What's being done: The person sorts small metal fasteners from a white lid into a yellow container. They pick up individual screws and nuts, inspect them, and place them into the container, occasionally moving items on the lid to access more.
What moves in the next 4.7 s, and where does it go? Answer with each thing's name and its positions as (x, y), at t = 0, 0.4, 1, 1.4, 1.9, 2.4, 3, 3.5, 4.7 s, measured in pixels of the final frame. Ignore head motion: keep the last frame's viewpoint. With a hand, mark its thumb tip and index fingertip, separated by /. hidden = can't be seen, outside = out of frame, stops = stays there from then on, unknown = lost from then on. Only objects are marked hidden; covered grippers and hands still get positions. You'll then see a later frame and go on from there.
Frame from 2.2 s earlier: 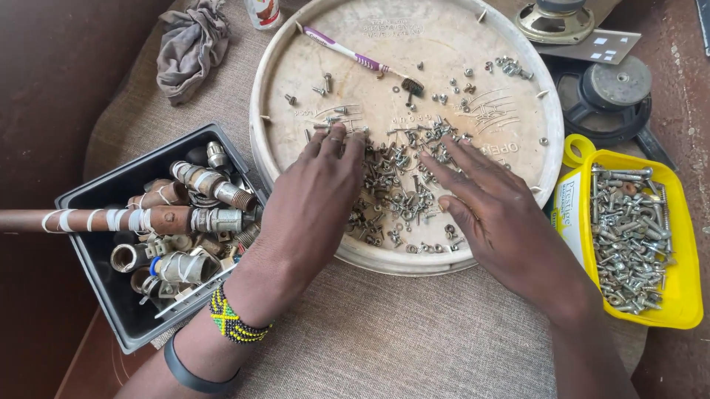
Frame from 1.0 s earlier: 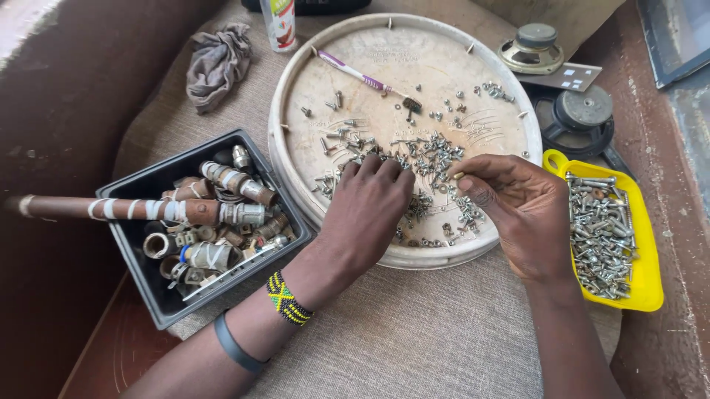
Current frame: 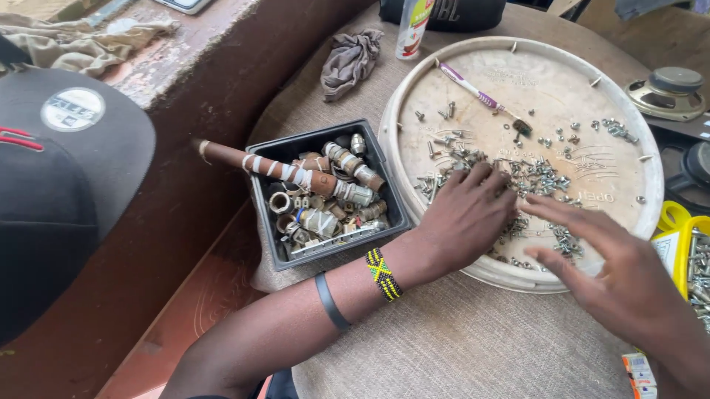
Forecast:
pile of small screws and nuts: (524, 194) (515, 192) (509, 177) (505, 178) (534, 197) (532, 185) (585, 203) stops
left hand: (509, 213)/(502, 206) (463, 179)/(472, 158) (550, 256)/(549, 207) (557, 270)/(539, 206) (489, 201)/(514, 185) (506, 225)/(513, 216) (567, 222)/(565, 216) (570, 214)/(572, 211) (489, 206)/(518, 195)
right hand: (529, 259)/(520, 206) (525, 260)/(507, 214) (566, 236)/(544, 200) (546, 242)/(536, 193) (552, 242)/(549, 210) (556, 245)/(553, 220) (569, 232)/(578, 221) (576, 232)/(588, 221) (520, 248)/(525, 208)

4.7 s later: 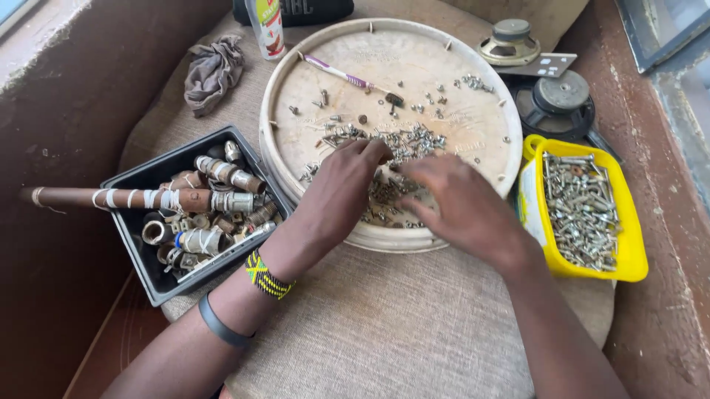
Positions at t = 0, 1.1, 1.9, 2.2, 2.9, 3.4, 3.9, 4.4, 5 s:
thin metal screw: hidden (415, 156) (413, 155) (412, 160) (414, 163) (430, 157) (645, 128) hidden hidden
left hand: (366, 179)/(386, 162) (397, 159)/(408, 147) (388, 162)/(408, 149) (403, 167)/(407, 157) (408, 159)/(402, 166) (398, 154)/(399, 159) (403, 186)/(412, 171) (400, 182)/(411, 172) (421, 166)/(420, 156)
right hand: (398, 211)/(395, 172) (427, 157)/(418, 146) (426, 158)/(421, 151) (422, 157)/(416, 148) (418, 168)/(416, 157) (438, 163)/(430, 147) (657, 129)/(648, 116) (596, 136)/(575, 133) (435, 166)/(431, 151)

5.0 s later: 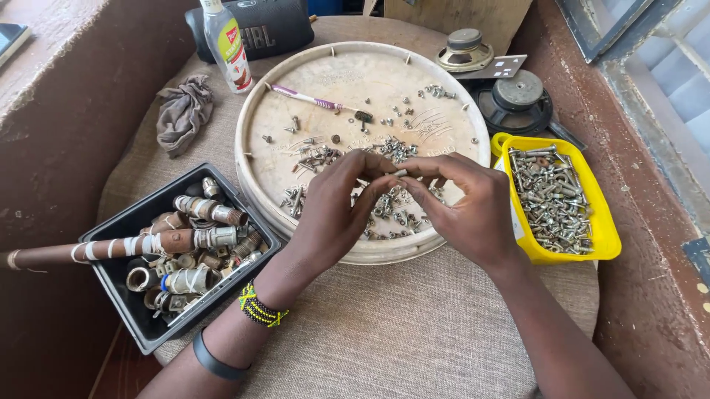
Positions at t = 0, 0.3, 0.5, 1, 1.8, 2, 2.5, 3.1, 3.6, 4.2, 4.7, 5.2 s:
thick silver bolt: (401, 173) (399, 172) (416, 165) (421, 166) hidden hidden hidden hidden hidden hidden hidden hidden
short metal bolt: hidden hidden hidden hidden (379, 185) (380, 173) (388, 172) (403, 163) (448, 146) hidden hidden hidden
dark metal bolt: hidden hidden hidden hidden hidden hidden hidden hidden hidden hidden (381, 173) (379, 159)
left hand: (391, 179)/(389, 169) (395, 184)/(394, 164) (377, 182)/(383, 169) (364, 200)/(369, 192) (369, 182)/(378, 177) (378, 176)/(373, 174) (387, 173)/(377, 169) (364, 165)/(370, 158) (361, 197)/(355, 191) (372, 186)/(366, 176) (381, 177)/(368, 174) (374, 161)/(367, 156)
right hand: (405, 177)/(398, 163) (404, 174)/(404, 164) (417, 166)/(419, 159) (420, 171)/(428, 163) (556, 213)/(546, 194) (538, 200)/(528, 181) (389, 185)/(380, 165) (407, 170)/(403, 155) (439, 158)/(453, 151) (562, 168)/(557, 157) (548, 202)/(553, 185) (390, 181)/(381, 159)

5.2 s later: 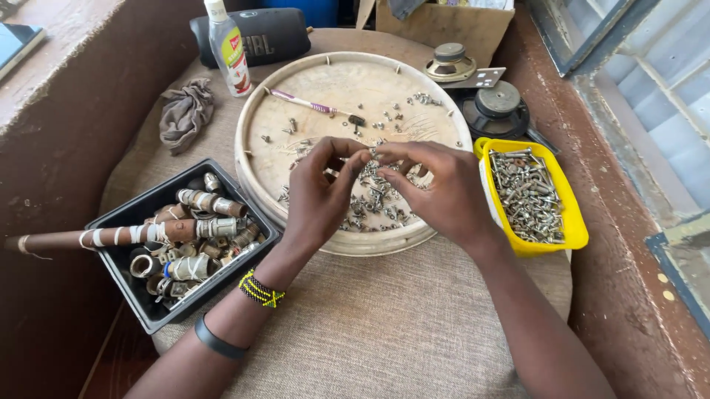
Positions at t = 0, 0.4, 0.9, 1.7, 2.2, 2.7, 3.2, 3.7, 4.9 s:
dark metal bolt: (373, 152) (390, 165) (389, 165) (533, 174) hidden hidden hidden hidden hidden
left hand: (368, 153)/(362, 150) (385, 168)/(384, 155) (385, 168)/(386, 157) (368, 198)/(381, 189) (370, 195)/(373, 194) (365, 198)/(368, 185) (356, 185)/(359, 181) (365, 194)/(364, 194) (319, 143)/(329, 127)
right hand: (383, 172)/(375, 151) (398, 168)/(394, 159) (400, 170)/(397, 161) (539, 179)/(540, 170) (424, 197)/(420, 184) (389, 204)/(378, 170) (381, 196)/(370, 181) (380, 198)/(371, 189) (430, 164)/(428, 154)

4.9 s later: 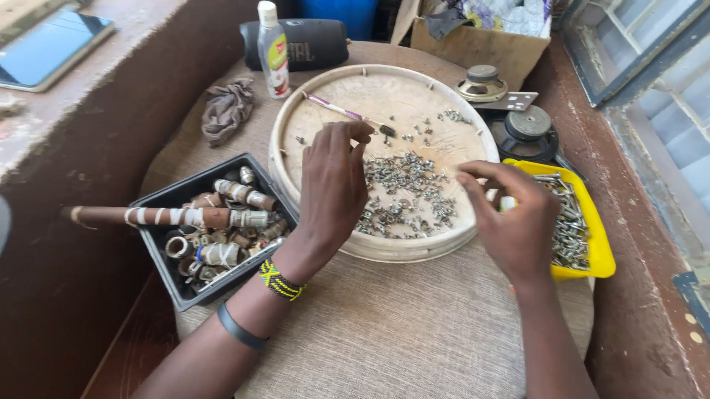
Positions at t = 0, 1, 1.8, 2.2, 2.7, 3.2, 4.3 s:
left hand: (357, 148)/(369, 134) (397, 204)/(396, 200) (391, 194)/(391, 185) (392, 198)/(393, 189) (395, 194)/(396, 188) stops
right hand: (461, 178)/(461, 168) (519, 186)/(511, 170) (446, 209)/(438, 197) (441, 208)/(434, 202) (449, 200)/(439, 194) (433, 202)/(428, 198) (447, 205)/(441, 201)

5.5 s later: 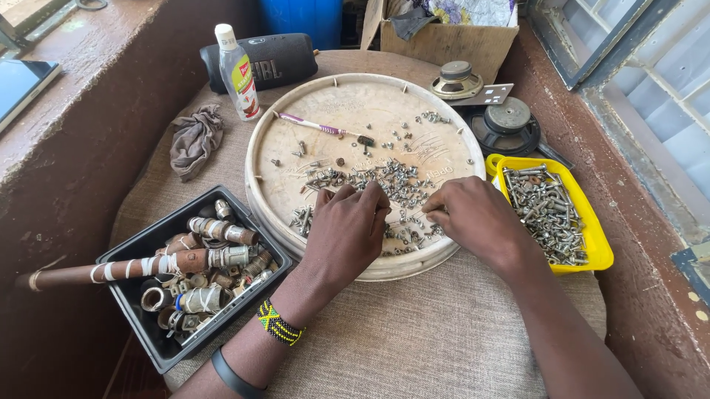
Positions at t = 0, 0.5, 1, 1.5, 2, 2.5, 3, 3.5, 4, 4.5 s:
tiny metal nut: (425, 212) (409, 201) (396, 196) (397, 199) (393, 195) (392, 194) (427, 203) hidden hidden hidden
left hand: (381, 210)/(382, 207) (375, 194)/(389, 186) (385, 196)/(388, 187) (398, 201)/(397, 191) (390, 194)/(390, 185) (387, 190)/(388, 185) (381, 187)/(381, 184) (384, 192)/(387, 189) (388, 197)/(392, 195) (386, 197)/(393, 193)
right hand: (436, 214)/(432, 221) (419, 203)/(414, 203) (400, 198)/(396, 190) (398, 199)/(401, 187) (399, 196)/(394, 191) (401, 193)/(389, 190) (435, 206)/(429, 200) (434, 210)/(430, 207) (434, 215)/(434, 213) (430, 213)/(431, 215)

